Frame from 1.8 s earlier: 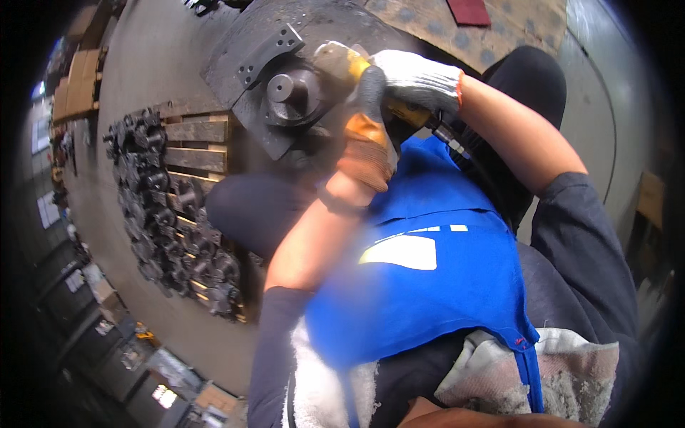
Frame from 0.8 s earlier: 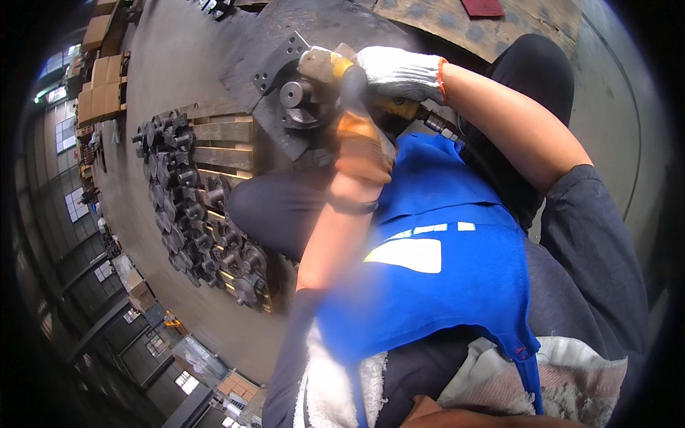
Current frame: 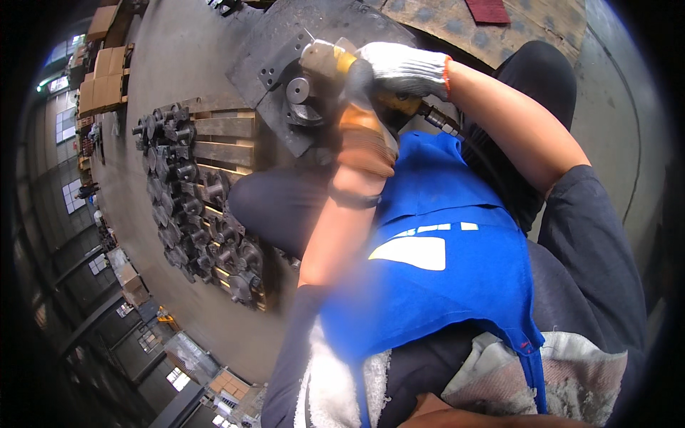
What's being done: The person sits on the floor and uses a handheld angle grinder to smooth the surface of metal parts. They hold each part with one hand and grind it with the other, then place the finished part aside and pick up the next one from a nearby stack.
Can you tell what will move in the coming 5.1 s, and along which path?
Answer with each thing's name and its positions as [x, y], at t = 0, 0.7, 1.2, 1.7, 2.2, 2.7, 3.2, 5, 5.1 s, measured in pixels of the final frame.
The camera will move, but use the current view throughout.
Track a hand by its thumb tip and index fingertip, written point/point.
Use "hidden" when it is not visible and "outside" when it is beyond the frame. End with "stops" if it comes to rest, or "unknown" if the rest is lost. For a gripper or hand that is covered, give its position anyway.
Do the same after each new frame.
yellow pneumatic angle grinder: [356, 71] [361, 73] [372, 86] [368, 86] [384, 90] [382, 97] [376, 99] [416, 64] [422, 61]
left hand: [354, 85]/[362, 77] [364, 81]/[371, 73] [370, 87]/[392, 78] [385, 103]/[395, 81] [382, 85]/[410, 90] [394, 99]/[401, 101] [401, 102]/[399, 98] [326, 83]/[292, 70] [325, 78]/[293, 71]
right hand: [361, 90]/[362, 90] [371, 101]/[367, 89] [375, 104]/[376, 96] [364, 105]/[365, 102] [382, 108]/[380, 107] [370, 115]/[377, 114] [364, 125]/[365, 120] [403, 74]/[400, 73] [404, 77]/[403, 76]

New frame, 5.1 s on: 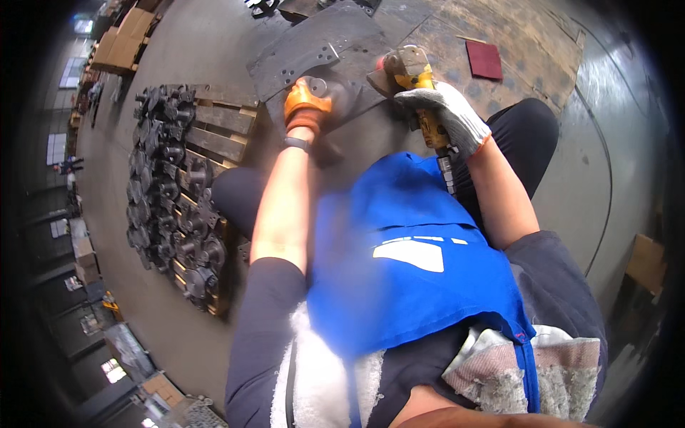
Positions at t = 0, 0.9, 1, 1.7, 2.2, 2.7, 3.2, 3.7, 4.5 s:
yellow pneumatic angle grinder: [422, 89] [380, 80] [383, 80] [381, 74] [406, 104] [403, 99] [401, 96] [385, 111] [400, 102]
left hand: [334, 92]/[309, 79] [419, 112]/[424, 87] [414, 111]/[414, 89] [414, 102]/[418, 91] [425, 114]/[430, 116] [422, 111]/[424, 108] [413, 96]/[422, 99] [407, 118]/[406, 117] [413, 104]/[419, 108]
right hand: [404, 98]/[403, 99] [371, 89]/[369, 94] [369, 87]/[364, 92] [363, 89]/[364, 92] [392, 117]/[389, 112] [385, 114]/[381, 107] [386, 106]/[384, 101] [374, 130]/[370, 118] [387, 111]/[382, 109]

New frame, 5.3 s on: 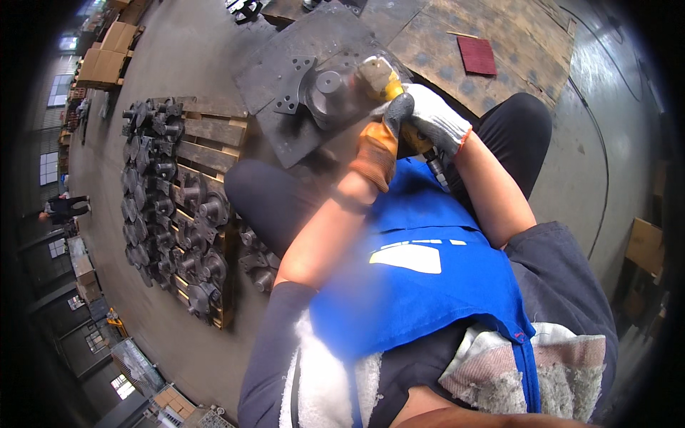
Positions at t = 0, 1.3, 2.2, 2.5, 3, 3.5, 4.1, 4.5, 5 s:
yellow pneumatic angle grinder: [397, 98] [388, 79] [379, 75] [384, 82] [394, 90] [403, 99] [428, 68] [441, 86] [412, 111]
left hand: [401, 116]/[401, 112] [403, 88]/[395, 75] [398, 88]/[392, 73] [397, 86]/[399, 76] [425, 102]/[420, 95] [423, 104]/[423, 107] [349, 84]/[331, 75] [304, 89]/[277, 93] [319, 116]/[307, 130]
right hand: [386, 112]/[386, 112] [373, 103]/[369, 96] [376, 104]/[368, 92] [372, 109]/[365, 98] [383, 125]/[376, 111] [388, 113]/[380, 105] [422, 70]/[413, 73] [426, 91]/[426, 93] [398, 126]/[404, 125]

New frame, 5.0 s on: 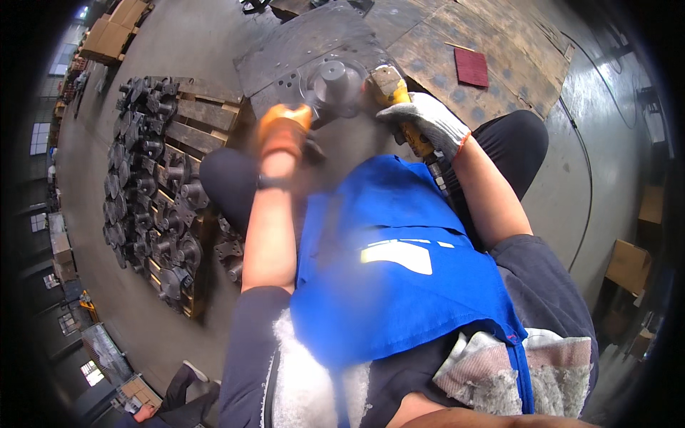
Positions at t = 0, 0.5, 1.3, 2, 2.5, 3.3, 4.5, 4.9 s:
yellow pneumatic angle grinder: [401, 106] [391, 103] [395, 101] [404, 89] [393, 104] [400, 99] [397, 93] [425, 61]
left hand: [310, 105]/[297, 119] [388, 128]/[396, 116] [388, 130]/[396, 117] [406, 109]/[404, 98] [402, 127]/[400, 111] [401, 131]/[403, 113] [400, 120]/[401, 104] [389, 102]/[384, 90]
right hand: [387, 117]/[392, 119] [381, 105]/[374, 113] [379, 106]/[372, 109] [394, 97]/[389, 98] [380, 116]/[376, 112] [383, 114]/[378, 107] [389, 112]/[384, 108] [421, 60]/[412, 64]

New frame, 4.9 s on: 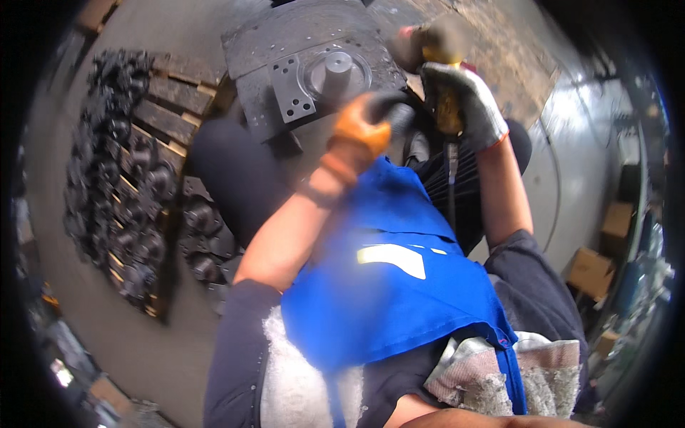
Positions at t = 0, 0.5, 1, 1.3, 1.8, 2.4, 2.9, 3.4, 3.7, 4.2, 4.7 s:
yellow pneumatic angle grinder: [443, 73] [513, 110] [517, 106] [511, 98] [496, 91] [429, 92] [397, 70] [411, 52] [401, 52] [400, 55] [411, 59]
metal hub part with drilled bracket: [325, 81] [323, 81] [314, 73] [298, 69] [303, 69] [322, 79] stops
left hand: [404, 109]/[397, 94] [324, 87]/[311, 51] [323, 69]/[308, 49] [308, 38]/[272, 46] [289, 117]/[282, 84] [387, 114]/[380, 120] [424, 121]/[433, 91] [432, 100]/[434, 77] [418, 87]/[413, 65] [410, 88]/[408, 75] [426, 84]/[425, 76]
right hand: [441, 72]/[429, 73] [516, 98]/[506, 82] [508, 89]/[515, 74] [500, 84]/[509, 69] [499, 80]/[488, 61] [422, 102]/[402, 92] [403, 76]/[395, 81] [408, 48]/[402, 56] [403, 44]/[397, 53] [405, 58]/[397, 60] [408, 65]/[400, 65]

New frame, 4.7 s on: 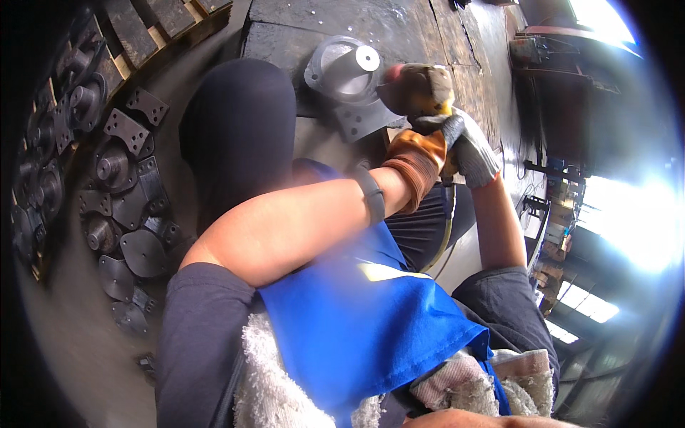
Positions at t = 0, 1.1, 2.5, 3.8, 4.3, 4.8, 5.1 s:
yellow pneumatic angle grinder: [436, 112] [419, 104] [415, 116] [412, 111] [469, 144] [471, 153] [469, 169]
metal hub part with drilled bracket: [349, 81] [349, 81] [349, 81] [349, 81] [352, 87] [351, 77] [361, 70]
left hand: [436, 141]/[435, 132] [407, 173]/[410, 149] [416, 152]/[412, 142] [414, 146]/[408, 134] [348, 124]/[324, 123] [362, 136]/[364, 131] [393, 134]/[392, 122]
right hand: [432, 118]/[420, 109] [424, 110]/[414, 110] [404, 148]/[397, 120] [402, 131]/[395, 120] [462, 140]/[447, 132] [476, 155]/[460, 136] [481, 167]/[467, 147]

